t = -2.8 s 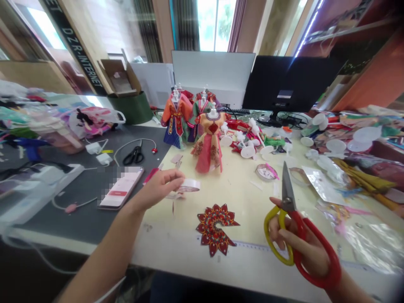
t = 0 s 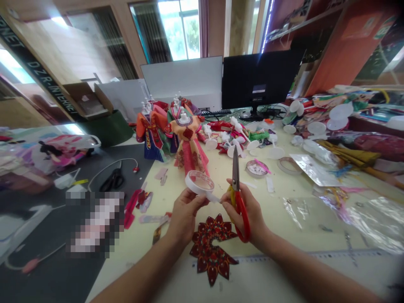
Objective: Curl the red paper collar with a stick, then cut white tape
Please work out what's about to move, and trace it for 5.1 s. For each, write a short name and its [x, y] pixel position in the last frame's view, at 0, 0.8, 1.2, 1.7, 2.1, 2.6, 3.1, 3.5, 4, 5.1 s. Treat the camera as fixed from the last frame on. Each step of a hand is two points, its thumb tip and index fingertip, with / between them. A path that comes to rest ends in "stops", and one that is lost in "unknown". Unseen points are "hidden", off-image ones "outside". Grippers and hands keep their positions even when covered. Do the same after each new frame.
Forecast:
white tape roll: [199, 183] [179, 172] [184, 173] [183, 173] [187, 175] [190, 177] stops
scissors with red and yellow handles: [237, 196] [239, 213] [240, 213] [240, 212] [240, 213] [240, 213] [240, 215] stops
left hand: [207, 194]/[204, 186] [185, 180]/[182, 174] [190, 183]/[187, 176] [190, 182]/[187, 176] [194, 184]/[191, 177] [196, 187]/[193, 180] stops
right hand: [225, 203]/[228, 182] [231, 223]/[229, 198] [232, 224]/[231, 198] [233, 220]/[233, 196] [233, 222]/[232, 196] [232, 223]/[231, 198] [231, 225]/[230, 200] stops

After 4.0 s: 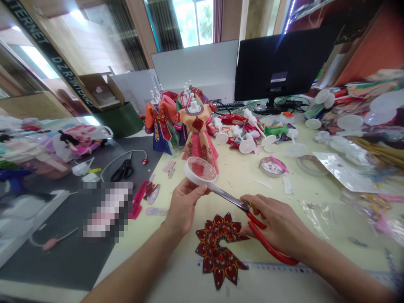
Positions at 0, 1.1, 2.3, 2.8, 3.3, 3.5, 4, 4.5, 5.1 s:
white tape roll: [201, 172] [201, 172] [200, 172] [200, 174] [196, 173] [196, 172] [193, 171] [191, 168] [183, 169]
left hand: [207, 184]/[205, 175] [207, 185]/[205, 175] [206, 183]/[204, 175] [206, 183]/[204, 173] [204, 183]/[200, 173] [202, 181]/[200, 175] [200, 182]/[196, 171] [201, 183]/[195, 170] [193, 178]/[188, 168]

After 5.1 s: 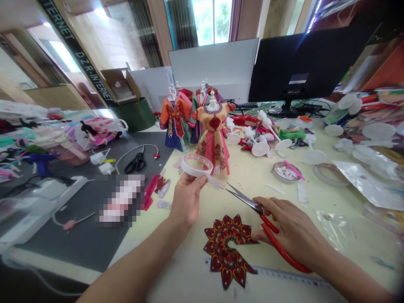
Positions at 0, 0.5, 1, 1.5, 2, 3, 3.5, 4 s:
white tape roll: [197, 166] [198, 166] [201, 166] [205, 169] [205, 169] [213, 174] stops
left hand: [207, 176]/[202, 165] [210, 178]/[204, 166] [212, 179]/[207, 168] [215, 181]/[210, 168] [215, 181]/[210, 168] [223, 187]/[219, 176] stops
right hand: [254, 229]/[254, 202] [252, 234]/[251, 207] [253, 232]/[251, 206] [252, 232]/[251, 206] [253, 230]/[251, 206] [254, 231]/[251, 206] [253, 230]/[251, 209] [252, 231]/[251, 211]

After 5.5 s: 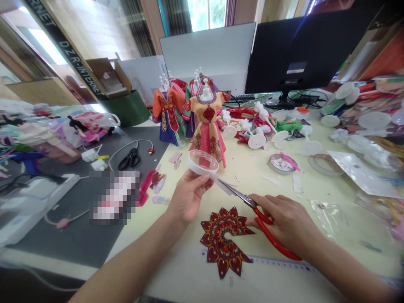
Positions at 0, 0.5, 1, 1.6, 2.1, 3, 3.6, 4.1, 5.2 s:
white tape roll: [203, 163] [201, 162] [189, 158] [196, 161] [197, 162] [206, 168] stops
scissors with red and yellow handles: [259, 214] [257, 215] [267, 204] [259, 213] stops
left hand: [210, 175]/[207, 167] [212, 177]/[207, 165] [203, 170]/[196, 158] [208, 174]/[203, 162] [209, 174]/[203, 161] [215, 180]/[210, 168] stops
right hand: [250, 216]/[250, 199] [248, 222]/[247, 196] [256, 212]/[258, 188] [248, 223]/[247, 196] [247, 223]/[247, 196] [249, 219]/[248, 196] [249, 219]/[248, 197] [248, 220]/[247, 198] [250, 220]/[249, 202]

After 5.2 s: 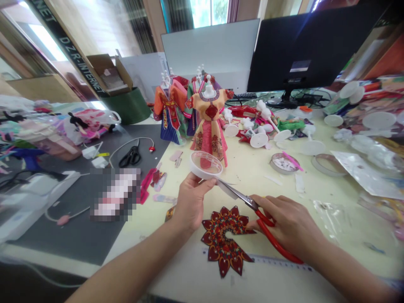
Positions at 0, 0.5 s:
white tape roll: [206, 165] [189, 154]
left hand: [217, 178]/[213, 167] [202, 166]/[196, 153]

